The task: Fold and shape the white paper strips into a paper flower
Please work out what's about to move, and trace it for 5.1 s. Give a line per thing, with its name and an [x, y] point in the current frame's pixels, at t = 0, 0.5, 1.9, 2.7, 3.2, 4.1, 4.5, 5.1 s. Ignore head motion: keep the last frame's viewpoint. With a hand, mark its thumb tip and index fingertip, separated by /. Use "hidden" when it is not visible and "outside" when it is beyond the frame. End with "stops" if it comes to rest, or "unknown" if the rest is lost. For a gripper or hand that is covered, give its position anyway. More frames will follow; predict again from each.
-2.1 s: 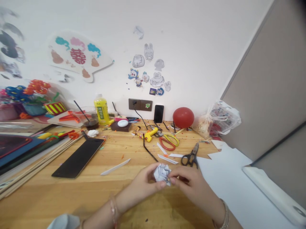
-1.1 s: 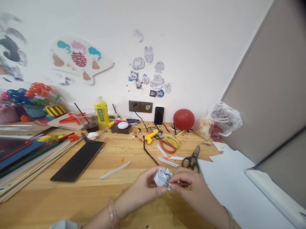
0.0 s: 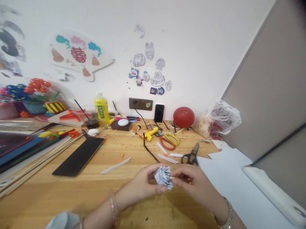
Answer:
thin wooden stick: [184, 179] [183, 180] [184, 175] [183, 175] [183, 171] [191, 177] [188, 166] [185, 170]
left hand: [167, 193]/[169, 170] [167, 193]/[170, 171] [168, 189]/[168, 170] [168, 187]/[169, 171] [168, 190]/[169, 168] [161, 188]/[168, 172] [164, 186]/[166, 160] [164, 184]/[168, 161]
right hand: [171, 180]/[169, 180] [171, 181]/[169, 184] [170, 175]/[167, 179] [170, 174]/[168, 179] [170, 176]/[167, 178] [177, 184]/[171, 183] [183, 164]/[180, 165] [172, 173]/[167, 173]

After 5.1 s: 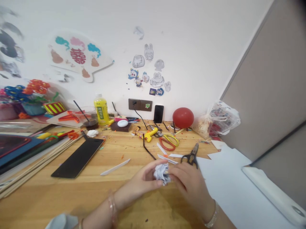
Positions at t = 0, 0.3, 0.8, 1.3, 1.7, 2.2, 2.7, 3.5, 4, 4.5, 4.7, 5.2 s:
left hand: [165, 185]/[168, 162] [165, 186]/[169, 163] [167, 186]/[169, 164] [166, 188]/[170, 165] [167, 185]/[169, 165] [161, 171]/[167, 164] [162, 171]/[166, 164] [161, 170]/[166, 163] [158, 167]/[163, 160] stops
right hand: [172, 173]/[167, 174] [173, 174]/[167, 174] [171, 175]/[170, 177] [172, 175]/[170, 180] [169, 175]/[170, 182] [170, 173]/[170, 179] [170, 173]/[169, 179] [170, 170]/[172, 175] [168, 175]/[168, 176] [171, 172]/[169, 177] [171, 173]/[169, 178] [172, 177]/[166, 175]

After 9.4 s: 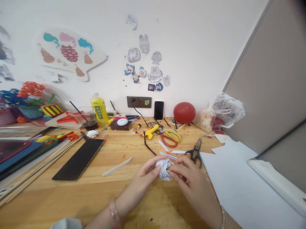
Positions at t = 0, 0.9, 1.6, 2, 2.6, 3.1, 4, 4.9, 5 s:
white paper flower: [164, 169] [165, 169] [164, 169] [164, 169] [165, 169] [165, 171] [157, 165] [153, 175] [153, 175]
left hand: [161, 166]/[167, 158] [163, 167]/[167, 159] [162, 166]/[167, 158] [163, 167]/[167, 158] [163, 167]/[168, 159] [163, 168]/[168, 159] [151, 156]/[161, 159] [152, 158]/[158, 167] [151, 157]/[160, 165]

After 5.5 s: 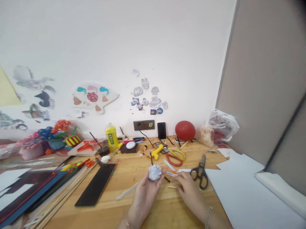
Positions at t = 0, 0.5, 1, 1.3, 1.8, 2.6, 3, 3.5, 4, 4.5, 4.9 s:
white paper flower: [154, 172] [161, 171] [158, 178] [162, 176] [164, 176] [162, 177] [162, 178] [165, 180] stops
thin wooden stick: [178, 188] [178, 188] [178, 188] [178, 188] [178, 188] [172, 182] [173, 183] [175, 183] [177, 183] [178, 184] [181, 183]
left hand: [152, 170]/[155, 168] [165, 180]/[157, 168] [161, 183]/[158, 170] [165, 185]/[160, 169] [161, 177]/[167, 173] [161, 185]/[162, 170] [162, 181]/[164, 174] [162, 178]/[166, 175] [163, 177]/[167, 174] [164, 177]/[167, 173] [165, 178]/[169, 175]
right hand: [178, 184]/[169, 179] [162, 177]/[161, 171] [165, 180]/[161, 173] [164, 182]/[162, 170] [170, 174]/[166, 169] [171, 182]/[166, 182] [170, 184]/[166, 183] [172, 183]/[168, 184] [169, 182]/[169, 187] stops

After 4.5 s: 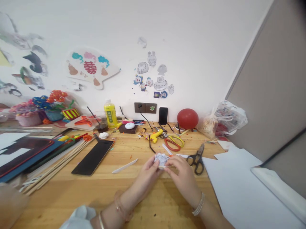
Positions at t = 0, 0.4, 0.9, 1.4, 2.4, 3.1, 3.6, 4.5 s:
thin wooden stick: [175, 167] [178, 167] [178, 164] [185, 158] [177, 167] [178, 168] [179, 163] [178, 167]
left hand: [161, 159]/[165, 156] [162, 160]/[166, 158] [161, 161]/[165, 155] [161, 162]/[159, 151] [161, 161]/[161, 153] [160, 161]/[160, 153] [159, 160]/[159, 151] [159, 161]/[162, 153]
right hand: [165, 165]/[166, 169] [166, 164]/[166, 169] [168, 162]/[167, 169] [180, 158]/[176, 158] [167, 166]/[166, 170] [166, 166]/[166, 171] [172, 162]/[169, 161] [168, 165]/[166, 166]

